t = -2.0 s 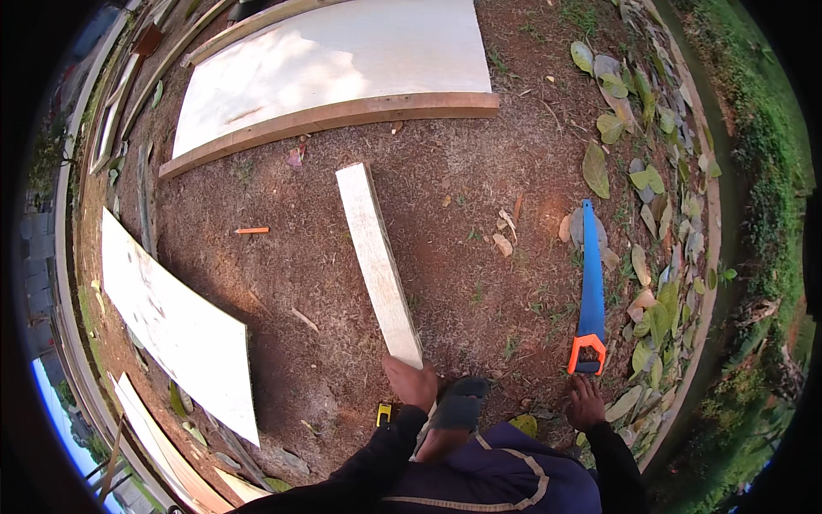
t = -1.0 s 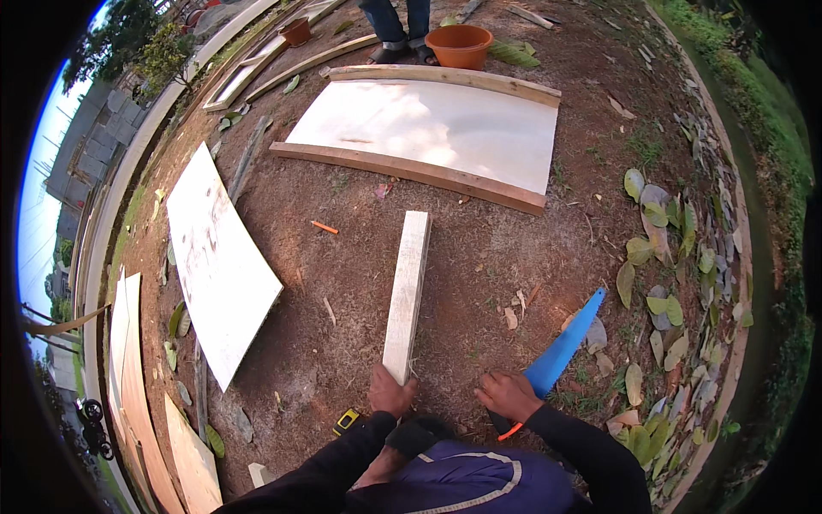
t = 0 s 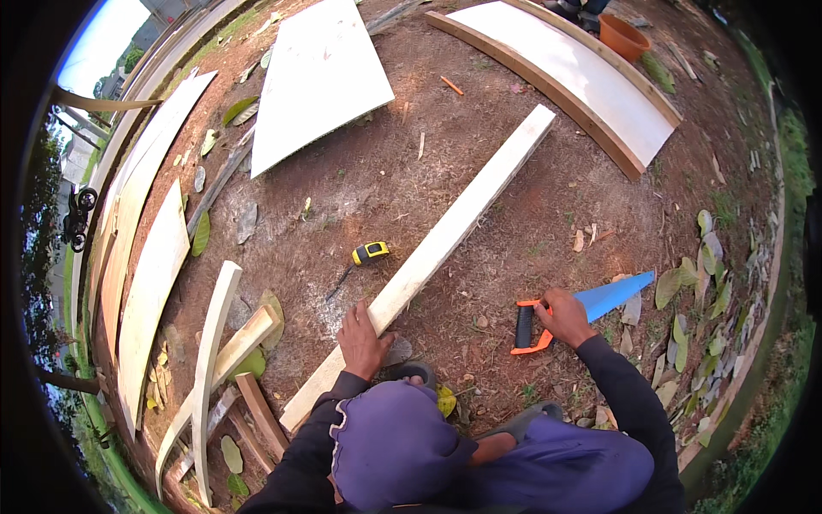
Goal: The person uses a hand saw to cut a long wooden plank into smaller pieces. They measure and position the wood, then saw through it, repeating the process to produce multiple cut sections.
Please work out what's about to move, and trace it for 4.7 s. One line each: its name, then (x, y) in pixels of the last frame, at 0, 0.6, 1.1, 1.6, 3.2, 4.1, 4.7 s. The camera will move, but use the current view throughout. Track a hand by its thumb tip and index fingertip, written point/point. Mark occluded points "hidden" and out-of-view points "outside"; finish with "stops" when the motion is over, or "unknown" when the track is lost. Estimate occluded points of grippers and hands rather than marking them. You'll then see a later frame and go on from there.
pale sawn timber length: (417, 263) (395, 268) (400, 267) (400, 267) (415, 271) (398, 250) (378, 302)
pale timber length with bark edge: (428, 272) (403, 291) (414, 290) (463, 290) (413, 253) (386, 235) (363, 286)
left hand: (394, 336)/(361, 304) (361, 303)/(352, 287) (393, 340)/(377, 312) (386, 340)/(377, 318) (351, 350)/(337, 313) (344, 351)/(332, 322) (343, 347)/(341, 318)
right hand: (538, 308)/(546, 308) (503, 332)/(512, 331) (454, 315)/(463, 311) (455, 289)/(461, 286) (418, 283)/(434, 273) (430, 304)/(435, 302) (443, 323)/(445, 318)

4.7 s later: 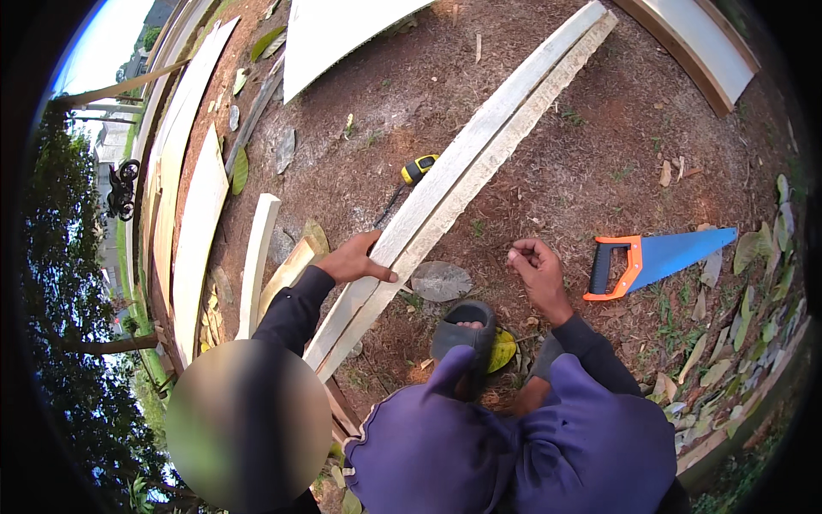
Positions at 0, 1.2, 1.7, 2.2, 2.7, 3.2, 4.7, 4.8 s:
pale sawn timber length: (439, 224) (489, 187) (501, 198) stops
pale timber length with bark edge: (421, 206) (475, 171) (516, 220) (512, 236) (487, 245) (454, 266) stops
pale square wooden batten: (252, 283) (252, 283) (252, 283) (252, 283) (252, 283) (252, 283) (288, 374) (297, 373)
left hand: (396, 278)/(396, 243) (420, 282)/(399, 253) (454, 308)/(432, 273) (445, 294)/(466, 298) (398, 387)/(430, 396) (392, 424)/(390, 408) (285, 375)/(292, 363) (293, 369)/(297, 360)
right hand: (514, 253)/(516, 247) (512, 268)/(516, 264) (559, 240)/(556, 222) (552, 213)/(552, 192) (504, 189)/(503, 154) (508, 184)/(509, 152) (388, 279)/(371, 233) (425, 257)/(404, 216)

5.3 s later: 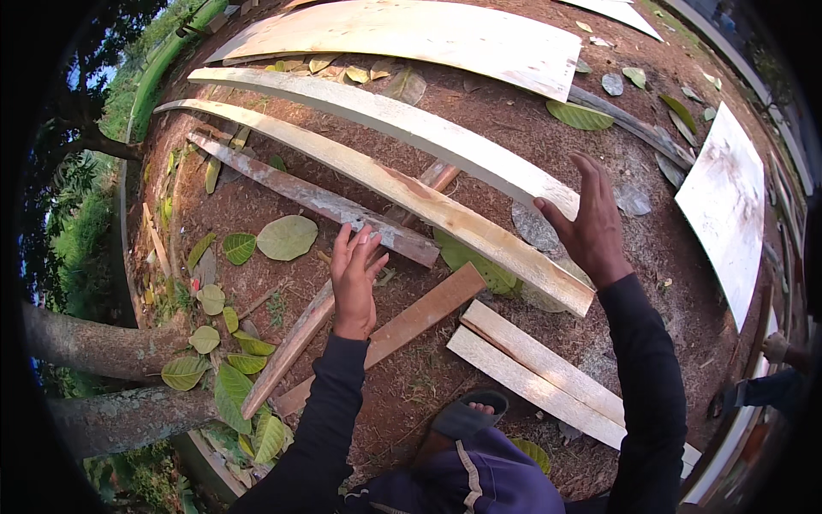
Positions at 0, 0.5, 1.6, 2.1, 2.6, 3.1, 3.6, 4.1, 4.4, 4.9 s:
pale square wooden batten: (392, 118) (394, 100) stops
long pale beam with brown stain: (392, 184) (402, 189) (319, 113) stops
whitish plywood sheet with brown stains: (726, 206) (726, 206) (726, 206) (726, 206) (736, 221) (731, 207) (684, 266) (643, 258) (615, 195) (569, 108)
left hand: (363, 239)/(352, 225) (379, 319)/(359, 301) (372, 313)/(366, 302) (365, 306)/(360, 297) (464, 386)/(458, 372) (470, 406)/(456, 380) (566, 420)/(593, 386) (494, 383)/(499, 368) (318, 337)/(305, 301) (151, 487)/(134, 419)
right hand: (551, 215)/(577, 174) (585, 309)/(588, 302) (605, 381)/(608, 378) (670, 444)/(673, 442) (733, 326)/(733, 333) (733, 315)/(729, 311) (598, 443)/(582, 437) (657, 414)/(625, 398) (723, 376)/(706, 363) (717, 365)/(707, 360)

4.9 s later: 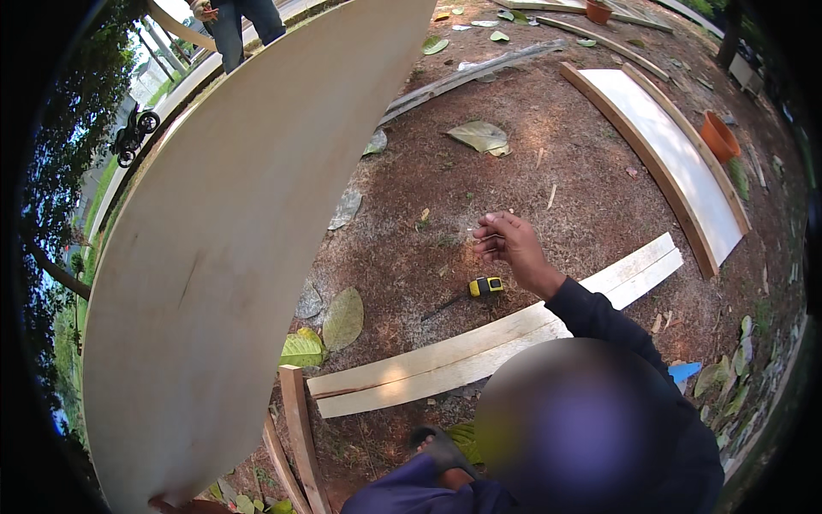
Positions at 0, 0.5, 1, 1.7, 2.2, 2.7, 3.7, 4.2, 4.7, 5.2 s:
whitish plywood sheet with brown stains: (238, 238) (281, 277) (345, 260) (374, 223) (375, 215) (362, 216) (425, 238) (455, 227) (461, 176) (475, 190)
yellow and black tape measure: (485, 287) (485, 287) (485, 287) (595, 258) (689, 304) (709, 213) stops
left hand: (151, 501)/(151, 495) (187, 502)/(174, 486) (241, 465)/(243, 451) (294, 439)/(297, 434) (281, 444)/(282, 435) (292, 431)/(297, 426) (300, 425)/(299, 416) (289, 375)/(286, 364) (315, 299)/(318, 294) (296, 386)/(298, 382)
right hand: (491, 214)/(483, 224) (522, 103)/(490, 119) (453, 213)/(460, 204) (595, 256)/(599, 251) (691, 291)/(685, 301) (654, 214)/(646, 221) (550, 199)/(546, 197) (631, 200)/(622, 191) (609, 189)/(601, 185) (590, 278)/(590, 259)

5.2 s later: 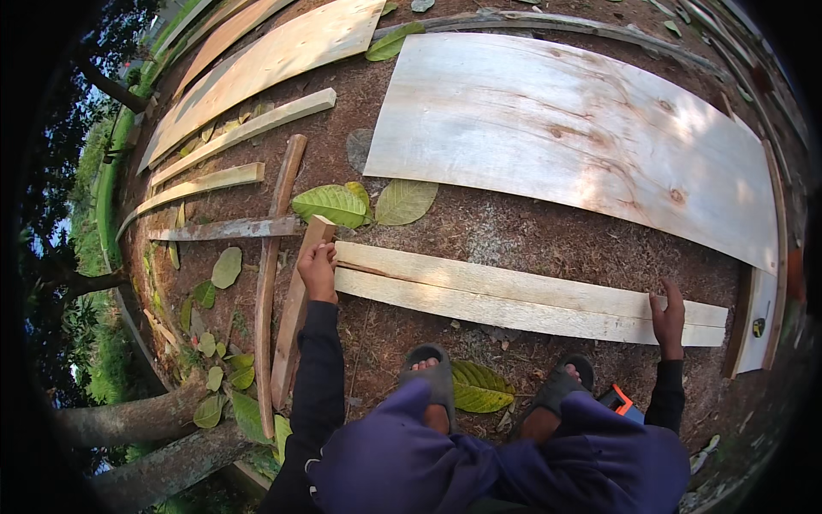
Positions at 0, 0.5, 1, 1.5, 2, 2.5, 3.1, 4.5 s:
pale sawn timber length: (529, 287) (553, 288) (551, 291) (564, 269) (583, 236) (565, 233) stops
left hand: (324, 242)/(327, 238) (322, 244)/(320, 240) (330, 234)/(325, 245) (320, 199)/(313, 203) (379, 202)/(358, 188) (317, 263)/(306, 261) (310, 259)/(313, 260) (324, 264)/(320, 255)
right hand: (655, 295)/(664, 278) (675, 289)/(690, 284) (716, 303)/(725, 308) (738, 288)/(740, 300) (723, 282)/(734, 285) (720, 323)/(720, 332) (728, 327)/(726, 331) (717, 342)/(717, 340)

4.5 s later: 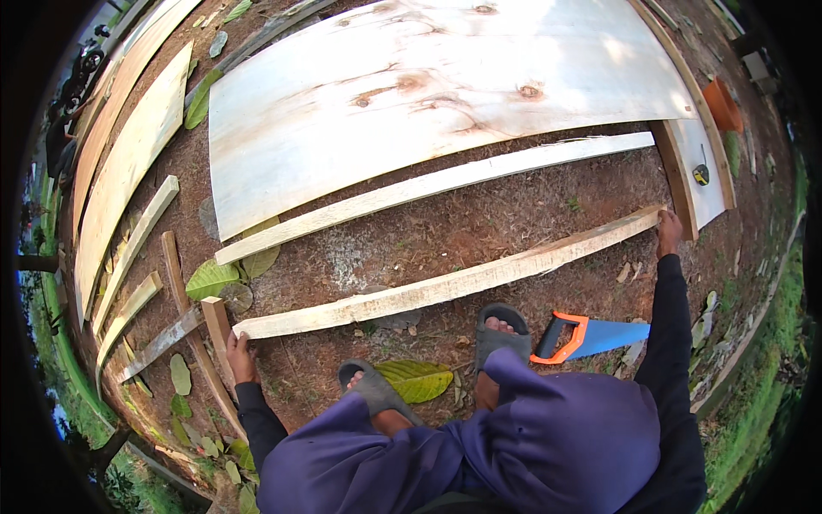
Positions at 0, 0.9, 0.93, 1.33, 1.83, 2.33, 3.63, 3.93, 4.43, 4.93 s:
pale timber length with bark edge: (462, 281) (450, 283) (446, 286) (451, 288) (448, 290) (465, 298) (470, 301) (484, 285) (474, 285) (482, 280)
left hand: (241, 334)/(237, 326) (259, 348)/(248, 333) (257, 346)/(245, 333) (243, 341)/(234, 339) (259, 328)/(235, 331) (254, 307)/(235, 318) (248, 312)/(236, 317) (244, 309)/(221, 318) (244, 322)/(240, 331) (235, 318)/(233, 329)
right hand: (659, 209)/(659, 207) (667, 207)/(670, 204) (665, 207)/(668, 205) (660, 198)/(662, 197) (641, 203)/(658, 200) (643, 195)/(658, 199) (641, 201)/(650, 204) (644, 200)/(661, 202) (643, 207)/(652, 209) (659, 210)/(659, 213)

